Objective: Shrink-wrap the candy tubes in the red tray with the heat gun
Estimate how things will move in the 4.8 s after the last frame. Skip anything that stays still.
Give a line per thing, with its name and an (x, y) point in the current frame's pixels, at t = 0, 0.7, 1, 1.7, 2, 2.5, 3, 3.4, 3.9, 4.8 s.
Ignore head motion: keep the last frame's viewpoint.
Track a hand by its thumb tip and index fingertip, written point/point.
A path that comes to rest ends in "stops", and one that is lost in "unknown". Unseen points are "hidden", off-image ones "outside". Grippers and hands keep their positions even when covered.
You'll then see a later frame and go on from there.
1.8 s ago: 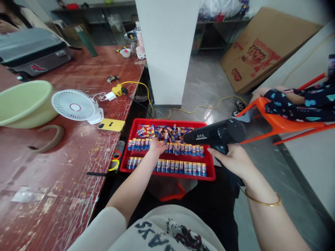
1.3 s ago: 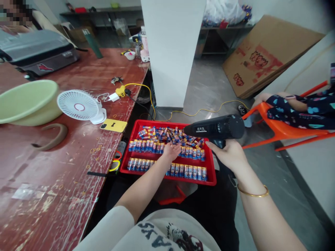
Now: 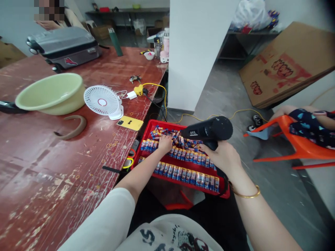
black heat gun: (210, 131) (199, 139) (210, 136) (195, 128) (222, 136) (181, 124) (173, 130) (184, 136) (216, 140) (179, 134)
left hand: (171, 140)/(171, 138) (154, 148)/(155, 147) (158, 134)/(160, 135) (160, 143)/(160, 141) (165, 135)/(164, 136) (155, 153)/(154, 151) (148, 153)/(148, 151) (151, 149)/(143, 143) (163, 135)/(155, 129) (148, 161)/(148, 158)
right hand: (202, 145)/(210, 143) (195, 152)/(200, 148) (202, 151)/(208, 148) (190, 140)/(195, 136) (209, 148)/(219, 158) (178, 134)/(183, 130) (172, 142)/(176, 137) (180, 148)/(185, 144) (208, 152)/(215, 159) (176, 147)/(181, 142)

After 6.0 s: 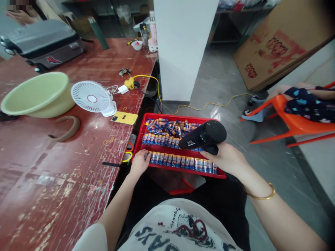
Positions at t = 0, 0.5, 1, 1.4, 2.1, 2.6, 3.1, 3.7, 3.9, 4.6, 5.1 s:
black heat gun: (206, 137) (248, 145) (266, 154) (282, 163) (229, 148) (211, 141) (174, 131) (223, 134) (208, 136) (211, 134) (236, 148)
left hand: (149, 154)/(148, 151) (153, 152)/(151, 149) (176, 136)/(174, 134) (184, 130)/(181, 120) (151, 145)/(146, 140) (163, 145)/(156, 137) (149, 153)/(145, 149) (171, 149)/(173, 140) (159, 147)/(159, 138) (186, 155)/(191, 150) (170, 151)/(173, 140)
right hand: (203, 152)/(209, 147) (240, 158)/(247, 161) unknown

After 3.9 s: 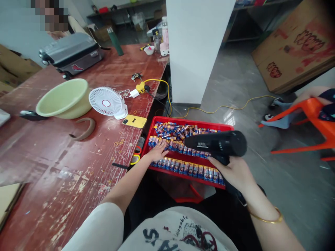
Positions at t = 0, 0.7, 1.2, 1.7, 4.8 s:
black heat gun: (220, 145) (223, 143) (253, 162) (228, 153) outside
left hand: (167, 151)/(167, 142) (195, 162)/(200, 157) (178, 156)/(181, 145) (157, 150)/(155, 141) (223, 153)/(214, 142)
right hand: (210, 157)/(216, 161) (214, 158)/(223, 167) (237, 174)/(256, 193) (220, 168)/(232, 178) (328, 206)/outside

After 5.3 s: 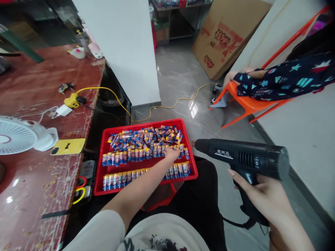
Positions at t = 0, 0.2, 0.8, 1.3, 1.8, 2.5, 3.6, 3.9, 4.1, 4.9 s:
black heat gun: (246, 158) (243, 156) (233, 139) (236, 145) (160, 137) (161, 140) (183, 151) (198, 149) (174, 145) (176, 147)

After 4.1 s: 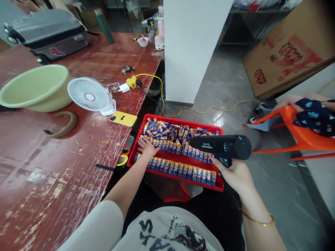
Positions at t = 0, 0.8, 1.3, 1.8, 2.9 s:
black heat gun: (223, 148) (227, 151) (250, 159) (259, 172) (234, 162)
left hand: (158, 147)/(144, 137) (151, 137)/(147, 133) (184, 142)/(184, 141) (187, 141)/(187, 139) (150, 141)/(141, 133)
right hand: (214, 158)/(221, 166) (217, 162)/(224, 174) (234, 168)/(248, 187) (240, 179)/(259, 201) (219, 173)/(236, 193)

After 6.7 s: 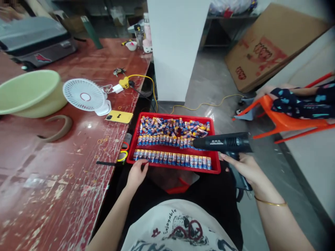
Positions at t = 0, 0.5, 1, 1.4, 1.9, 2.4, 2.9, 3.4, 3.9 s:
black heat gun: (226, 144) (263, 155) (232, 147) (290, 168) (257, 153) (262, 154) (254, 150) (226, 140) (201, 131)
left hand: (146, 163)/(147, 162) (173, 134)/(177, 132) (176, 128)/(177, 124) (200, 151)/(208, 148) (184, 147)/(191, 141) (176, 142)/(178, 131) (173, 140)/(175, 132) (169, 145)/(177, 141) (150, 143)/(151, 141)
right hand: (220, 154)/(223, 155) (250, 163)/(253, 172) (227, 156)/(227, 163) (269, 169)/(271, 182) (245, 159)/(251, 171) (247, 160)/(261, 176) (244, 157)/(252, 169) unknown

